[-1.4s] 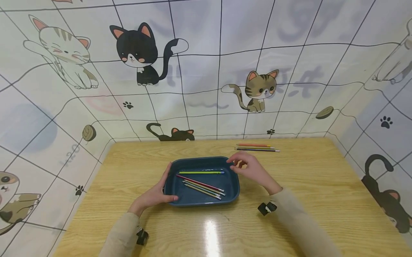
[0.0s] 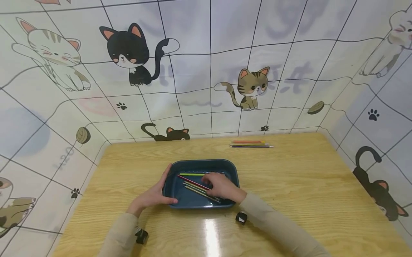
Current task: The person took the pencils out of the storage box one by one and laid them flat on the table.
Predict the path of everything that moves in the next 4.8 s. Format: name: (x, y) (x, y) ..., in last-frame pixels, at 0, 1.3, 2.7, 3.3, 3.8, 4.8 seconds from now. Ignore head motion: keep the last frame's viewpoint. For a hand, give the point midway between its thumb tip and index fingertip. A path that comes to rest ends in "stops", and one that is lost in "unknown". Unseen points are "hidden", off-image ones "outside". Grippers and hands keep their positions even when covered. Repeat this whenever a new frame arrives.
red striped pencil: (200, 185) (205, 176) (234, 163) (247, 157) (253, 155) (256, 148)
right hand: (206, 188) (217, 177) (248, 164) (258, 159) (263, 157) (265, 148)

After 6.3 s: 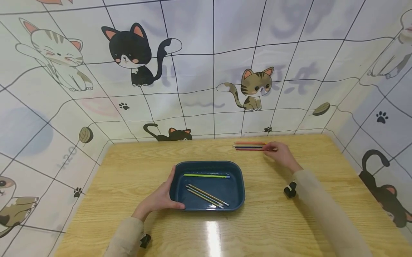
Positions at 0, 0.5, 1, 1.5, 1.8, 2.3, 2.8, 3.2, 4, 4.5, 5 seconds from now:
yellow striped pencil: (209, 195) (209, 195) (209, 195) (209, 195) (209, 195) (209, 195) (208, 195) (205, 199) (203, 190) (212, 178) (227, 172)
right hand: (266, 151) (254, 156) (242, 165) (229, 176) (223, 183) (215, 194) (213, 199) (211, 202) (209, 192) (221, 181) (235, 174)

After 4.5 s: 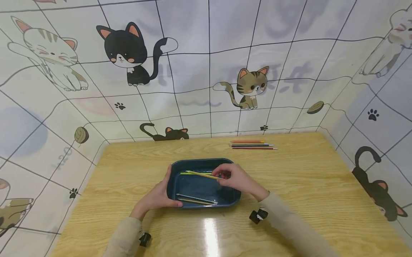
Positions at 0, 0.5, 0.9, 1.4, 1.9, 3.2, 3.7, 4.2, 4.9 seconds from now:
yellow striped pencil: (209, 176) (223, 170) (235, 168) (244, 164) (252, 158) (260, 153) (256, 149) stops
right hand: (218, 179) (232, 173) (243, 169) (251, 165) (260, 159) (264, 153) (262, 149) (260, 149) (262, 152)

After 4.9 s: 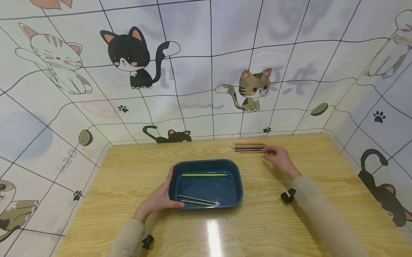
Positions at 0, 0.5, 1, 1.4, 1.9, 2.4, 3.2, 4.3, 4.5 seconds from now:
right hand: (265, 154) (260, 159) (252, 162) (244, 166) (230, 169) (219, 170) (211, 175) (210, 179) (211, 179)

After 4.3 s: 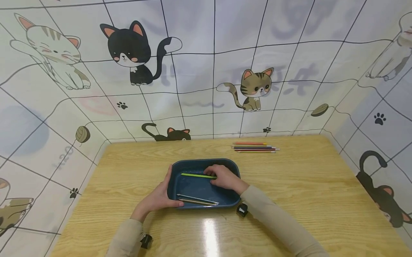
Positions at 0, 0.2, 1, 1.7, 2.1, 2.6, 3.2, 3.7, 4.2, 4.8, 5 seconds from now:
lime green pencil: (204, 176) (204, 177) (203, 177) (200, 174) (201, 174) (206, 172) (217, 170) (232, 164) (249, 156) (256, 152) (257, 152)
right hand: (209, 178) (210, 178) (210, 179) (209, 176) (211, 176) (218, 174) (228, 171) (242, 165) (259, 157) (267, 152) (268, 153)

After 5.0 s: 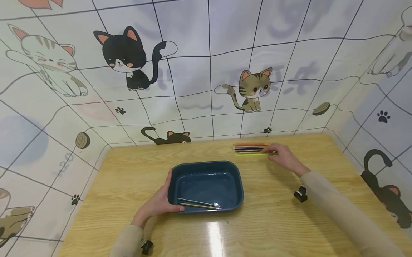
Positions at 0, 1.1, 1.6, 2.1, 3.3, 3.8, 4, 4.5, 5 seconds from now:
right hand: (268, 154) (267, 156) (263, 156) (263, 153) (207, 189) (201, 201) (202, 203) (204, 202) (203, 198)

